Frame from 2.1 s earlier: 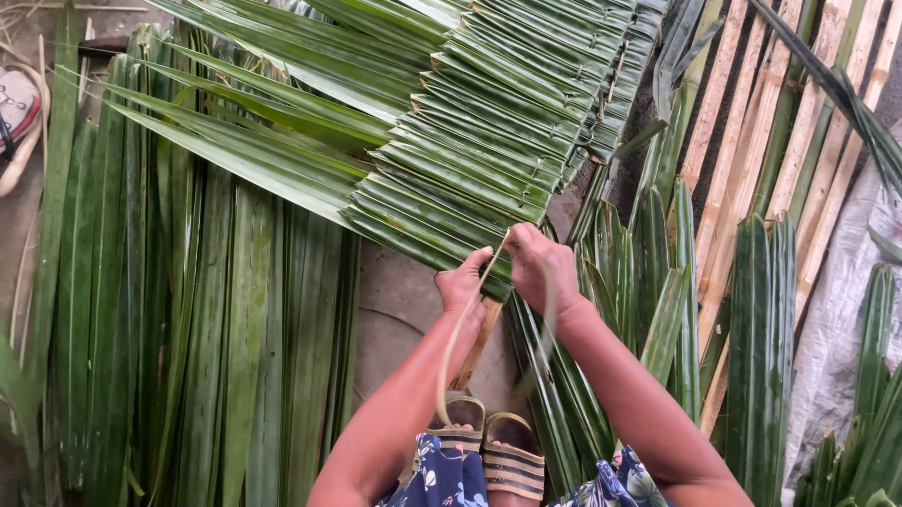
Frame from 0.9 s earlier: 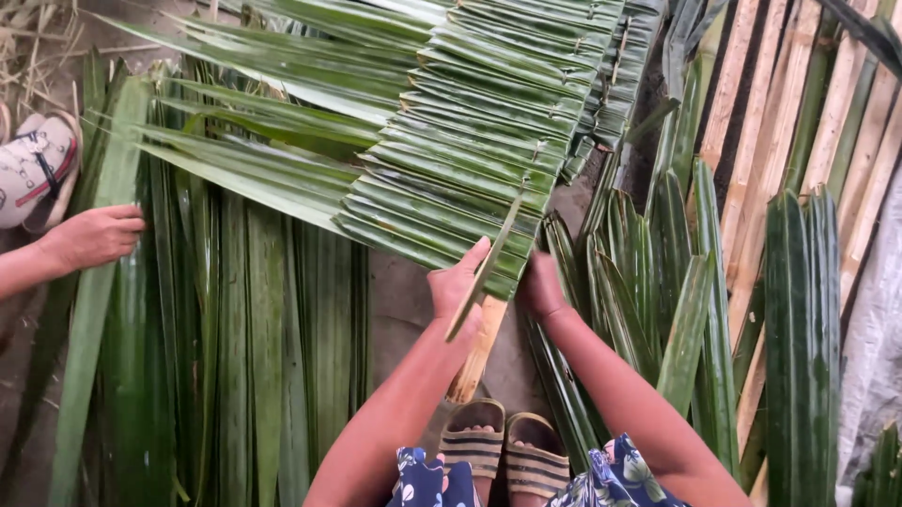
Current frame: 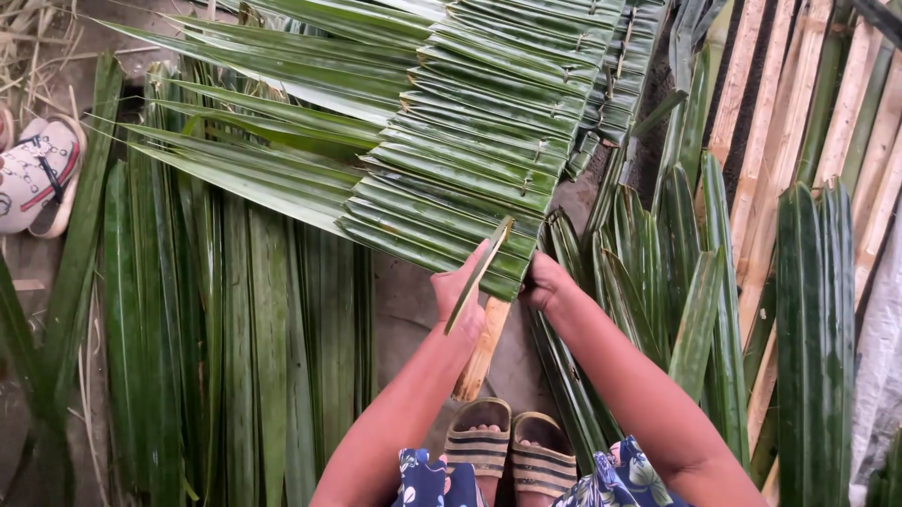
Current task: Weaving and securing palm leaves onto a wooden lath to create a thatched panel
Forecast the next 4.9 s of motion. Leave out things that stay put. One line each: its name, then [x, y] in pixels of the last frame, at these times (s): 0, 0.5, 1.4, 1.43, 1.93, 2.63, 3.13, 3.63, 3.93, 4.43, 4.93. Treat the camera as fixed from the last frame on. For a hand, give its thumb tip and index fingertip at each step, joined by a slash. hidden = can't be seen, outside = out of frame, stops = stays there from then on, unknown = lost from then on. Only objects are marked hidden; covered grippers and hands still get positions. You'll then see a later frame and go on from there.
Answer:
thatched palm panel on wooden lath: [485, 134] [486, 136] [490, 132] [488, 130] [493, 102] [505, 65] [502, 75] [502, 94] [483, 107] [487, 118] [489, 130]
thin binding strip: [478, 275] [479, 278] [494, 280] [494, 281] [453, 306] [505, 279] [452, 220] [469, 241] [465, 237] [387, 361] [388, 374]
left hand: [500, 236]/[481, 244] [497, 239]/[478, 241] [494, 244]/[478, 245] [496, 243]/[481, 248] [495, 248]/[481, 260] [476, 239]/[465, 248] [477, 236]/[463, 254] [471, 244]/[465, 254] [479, 258]/[517, 286] [480, 259]/[521, 311] [486, 260]/[528, 309]
right hand: [506, 250]/[502, 259] [507, 245]/[504, 259] [524, 255]/[523, 267] [534, 253]/[533, 260] [494, 328]/[482, 331] [564, 125]/[543, 124] [434, 206]/[429, 202] [513, 249]/[500, 249] [478, 289]/[468, 294] [436, 429]/[473, 454] [431, 422]/[465, 451]

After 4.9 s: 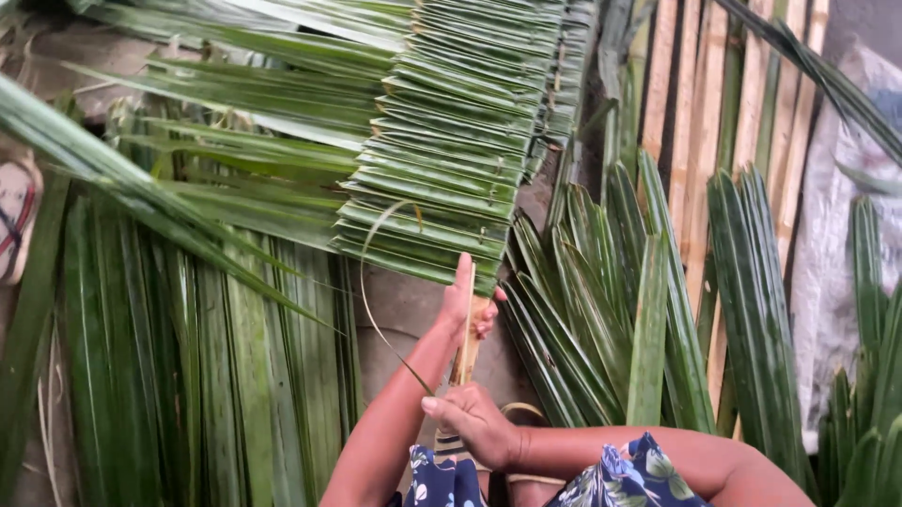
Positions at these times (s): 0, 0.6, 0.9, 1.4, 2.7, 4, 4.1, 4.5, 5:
thatched palm panel on wooden lath: [454, 138] [478, 132] [480, 118] [469, 136] stops
thin binding strip: [388, 342] [473, 238] stops
long green palm leaves: [648, 335] [648, 335] [708, 347] [758, 406] [766, 436] [625, 352] [625, 351] [620, 347] [566, 342]
left hand: [463, 255]/[505, 297] [501, 300]/[520, 315] [492, 295]/[492, 289] [612, 363]/[616, 354] [610, 354]/[586, 356] [593, 355]/[583, 350] [599, 355]/[588, 349] [611, 347]/[591, 348] [501, 323]/[489, 324]
right hand: [427, 400]/[461, 424] [605, 418]/[603, 409] [620, 400]/[665, 386] [636, 454]/[638, 433] [806, 419]/[829, 422] [625, 369]/[632, 364] [623, 370]/[631, 365] [629, 390]/[632, 373] [580, 357]/[591, 342]

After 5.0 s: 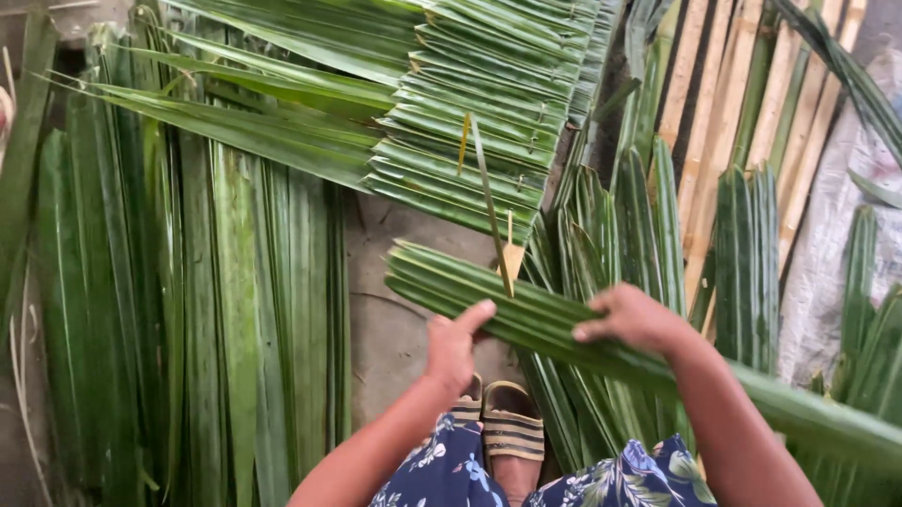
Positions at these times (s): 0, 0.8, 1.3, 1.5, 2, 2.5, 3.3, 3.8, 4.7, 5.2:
long green palm leaves: [578, 335] [546, 291] [543, 285] [540, 285] [536, 280] [537, 277] [538, 279] [541, 283] [457, 246] [414, 245]
left hand: [498, 303]/[485, 303] [447, 258]/[436, 259] [472, 257]/[462, 259] [502, 259]/[482, 258] [496, 258]/[478, 254] [496, 258]/[478, 255] [503, 253]/[481, 253] [502, 251]/[480, 253] [469, 267]/[500, 271] [408, 252]/[408, 249]
right hand: [575, 344]/[587, 329] [529, 275]/[530, 269] [527, 267]/[531, 261] [524, 269]/[527, 264] [531, 282]/[531, 260] [523, 296]/[540, 269] [525, 294]/[539, 267] [526, 286]/[537, 268] [503, 255]/[507, 250] [504, 255]/[508, 249]

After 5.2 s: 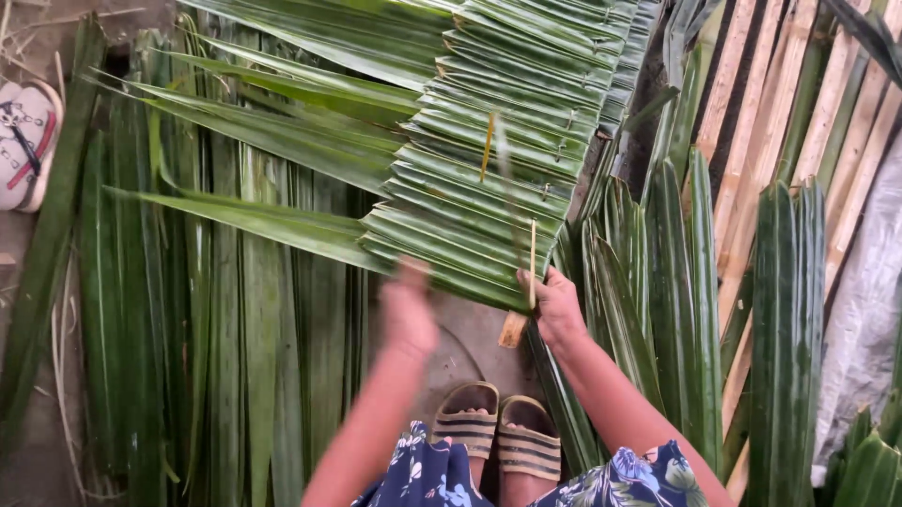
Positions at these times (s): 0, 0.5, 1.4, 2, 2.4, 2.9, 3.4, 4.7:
thatched palm panel on wooden lath: [505, 120] [505, 120] [505, 120] [505, 120] [505, 120] [505, 120] [505, 120] [503, 141]
long green palm leaves: [430, 256] [412, 241] [414, 254] [411, 261] [410, 262] [412, 264] [409, 262] [419, 256]
left hand: [423, 265]/[423, 260] [514, 260]/[491, 254] [518, 261]/[498, 260] [512, 269]/[489, 265] [516, 271]/[493, 268] [514, 271]/[493, 265] [512, 274]/[491, 269] [514, 271]/[498, 276]
right hand: [521, 269]/[526, 262] [511, 271]/[521, 261] [513, 257]/[531, 254] [534, 273]/[531, 273] [530, 267]/[537, 272] [517, 252]/[531, 256] [542, 261]/[553, 254] [545, 287]/[540, 289]

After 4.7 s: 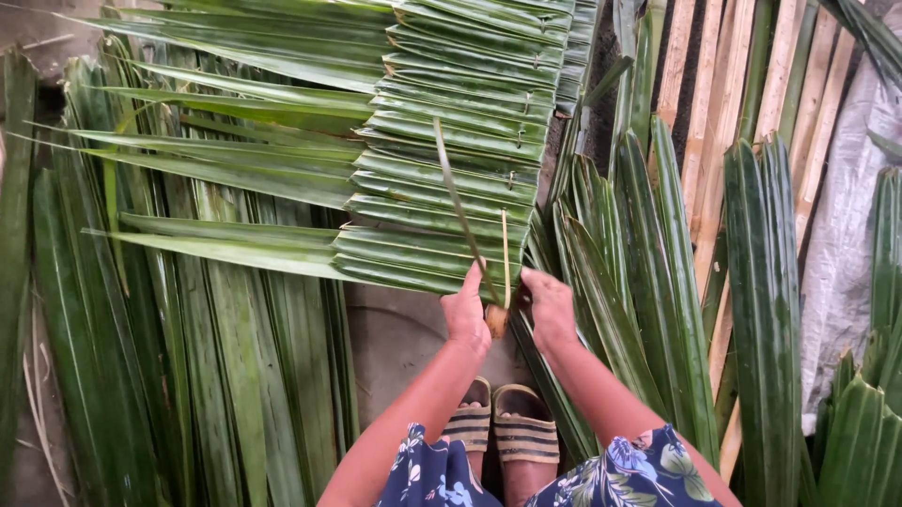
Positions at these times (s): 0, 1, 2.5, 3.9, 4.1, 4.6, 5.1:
thatched palm panel on wooden lath: [454, 134] [456, 133] [455, 131] [441, 130] [441, 128] [440, 134] [433, 124]
thin binding strip: [465, 225] [465, 225] [465, 225] [465, 225] [455, 211] [456, 224] [548, 363]
long green palm leaves: [392, 258] [396, 235] [388, 239] [377, 232] [375, 232] [380, 237] [371, 232]
left hand: [487, 262]/[473, 269] [502, 246]/[484, 257] [488, 249]/[472, 249] [473, 236]/[456, 245] [475, 231]/[455, 246] [470, 236]/[452, 250] [473, 228]/[451, 245]
right hand: [522, 274]/[517, 276] [518, 268]/[518, 270] [492, 239]/[498, 243] [519, 188]/[531, 162] [438, 178]/[437, 160] [454, 145]/[462, 148] [487, 225]/[487, 224]

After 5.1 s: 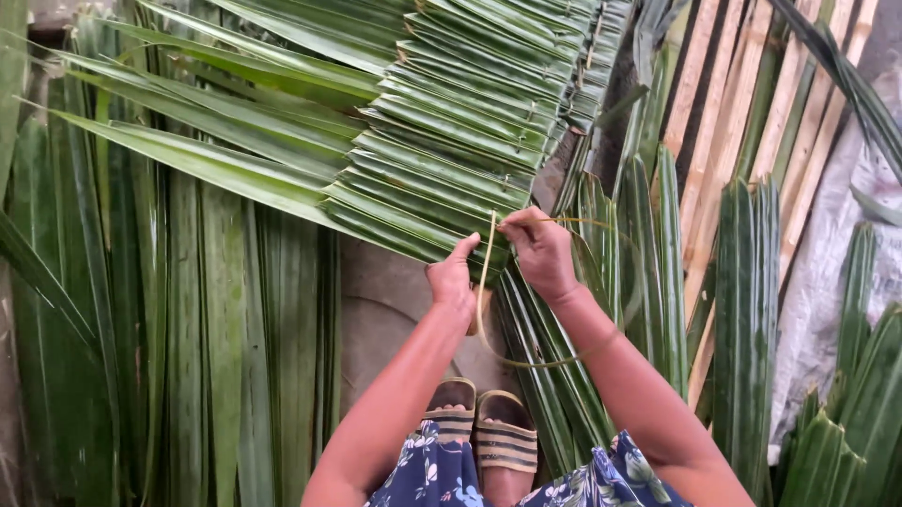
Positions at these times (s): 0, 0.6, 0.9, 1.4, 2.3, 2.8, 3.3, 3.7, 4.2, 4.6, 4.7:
thatched palm panel on wooden lath: [458, 120] [461, 123] [458, 124] [462, 119] [464, 125] [466, 128] [465, 130] [467, 129] [458, 106] [483, 77] [481, 73]
thin binding strip: [564, 361] [534, 380] [454, 385] [485, 375] [457, 266] [466, 271] [466, 271] [466, 276] [477, 287] [448, 370] [489, 378]
left hand: [484, 228]/[457, 243] [487, 233]/[467, 240] [485, 234]/[468, 242] [490, 235]/[472, 241] [488, 221]/[465, 222] [491, 221]/[473, 235] [494, 228]/[473, 228] [492, 221]/[471, 228] [483, 237]/[465, 240] [479, 231]/[459, 259] [482, 232]/[461, 249]
right hand: [501, 225]/[502, 224] [498, 227]/[499, 230] [492, 228]/[494, 232] [497, 229]/[496, 232] [488, 247]/[487, 260] [480, 233]/[471, 248] [487, 249]/[488, 256] [480, 249]/[476, 260] [482, 261]/[479, 266] [510, 392]/[484, 395] [560, 431]/[538, 432]

